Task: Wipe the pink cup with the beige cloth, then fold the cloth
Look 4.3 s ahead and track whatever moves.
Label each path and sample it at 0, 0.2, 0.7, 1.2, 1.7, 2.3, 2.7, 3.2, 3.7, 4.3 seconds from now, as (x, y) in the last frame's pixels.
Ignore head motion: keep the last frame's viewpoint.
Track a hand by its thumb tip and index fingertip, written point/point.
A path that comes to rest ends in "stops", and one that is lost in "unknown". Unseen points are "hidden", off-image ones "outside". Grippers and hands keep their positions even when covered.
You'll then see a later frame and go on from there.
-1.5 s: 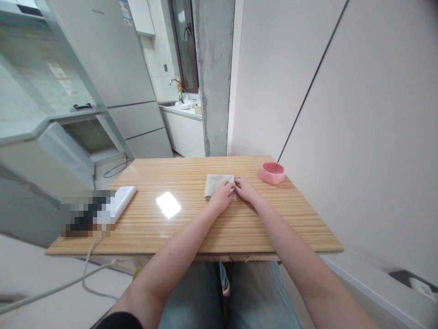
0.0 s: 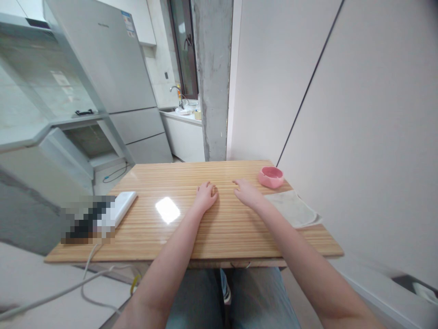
beige cloth: (294, 208) (294, 208) (294, 208) (294, 208) (294, 208) (294, 208) (294, 208) (294, 208) (296, 208) (186, 205)
pink cup: (271, 177) (271, 177) (271, 177) (271, 177) (269, 176) (217, 177) (164, 176) (154, 180) stops
left hand: (217, 193)/(216, 188) (219, 196)/(222, 190) (218, 196)/(223, 192) (220, 196)/(221, 188) (220, 195)/(222, 189) (218, 191)/(219, 189) (173, 182)/(169, 178) (165, 186)/(162, 183) (166, 185)/(160, 177) (174, 205)/(174, 191)
right hand: (236, 189)/(231, 182) (220, 191)/(212, 183) (218, 193)/(212, 188) (226, 187)/(223, 176) (262, 180)/(264, 178) (220, 191)/(218, 184) (226, 190)/(223, 183) (231, 189)/(227, 187) (276, 212)/(272, 207) (221, 187)/(216, 183)

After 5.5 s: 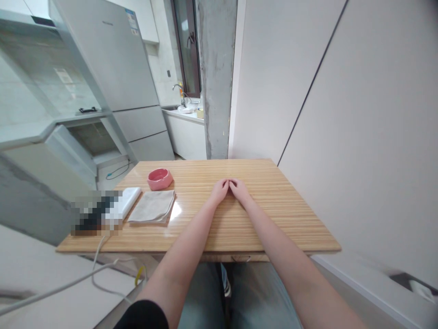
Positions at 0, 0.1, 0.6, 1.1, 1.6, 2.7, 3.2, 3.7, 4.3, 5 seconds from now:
beige cloth: (153, 207) (153, 207) (153, 207) (153, 207) (153, 207) (153, 207) (164, 205) (214, 204) (247, 166) (227, 181)
pink cup: (159, 178) (159, 178) (159, 178) (159, 178) (160, 177) (226, 184) (226, 185) (227, 185) (225, 186) (219, 178)
left hand: (229, 183)/(233, 184) (229, 183)/(232, 185) (229, 183)/(232, 185) (218, 181)/(221, 178) (170, 181)/(168, 180) (228, 194)/(233, 186) (156, 202)/(147, 198) (210, 198)/(208, 192) (219, 181)/(217, 178) (215, 177)/(215, 172)
right hand: (229, 183)/(224, 181) (229, 183)/(224, 182) (229, 183)/(224, 182) (228, 183)/(225, 183) (227, 185)/(225, 184) (234, 179)/(231, 177) (234, 179)/(232, 177) (236, 172)/(235, 167) (245, 176)/(241, 171) (223, 191)/(220, 189)

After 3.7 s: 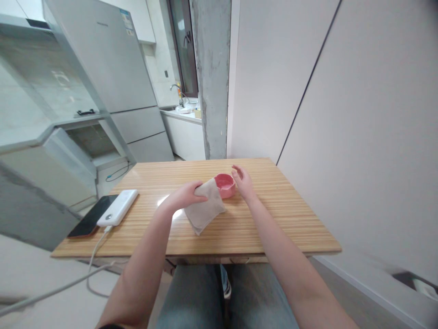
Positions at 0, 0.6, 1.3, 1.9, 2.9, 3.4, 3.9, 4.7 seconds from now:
beige cloth: (205, 207) (240, 166) (221, 182) stops
pink cup: (224, 186) (223, 186) (217, 178) (212, 175) stops
left hand: (207, 198)/(205, 192) (217, 181)/(215, 178) (213, 177)/(212, 172) (211, 181)/(205, 170) (219, 180)/(202, 168) (214, 178)/(205, 170) (214, 176)/(201, 170) (217, 178)/(202, 170)
right hand: (233, 172)/(233, 166) (242, 175)/(239, 170) (220, 192)/(218, 190) (217, 187)/(216, 186) stops

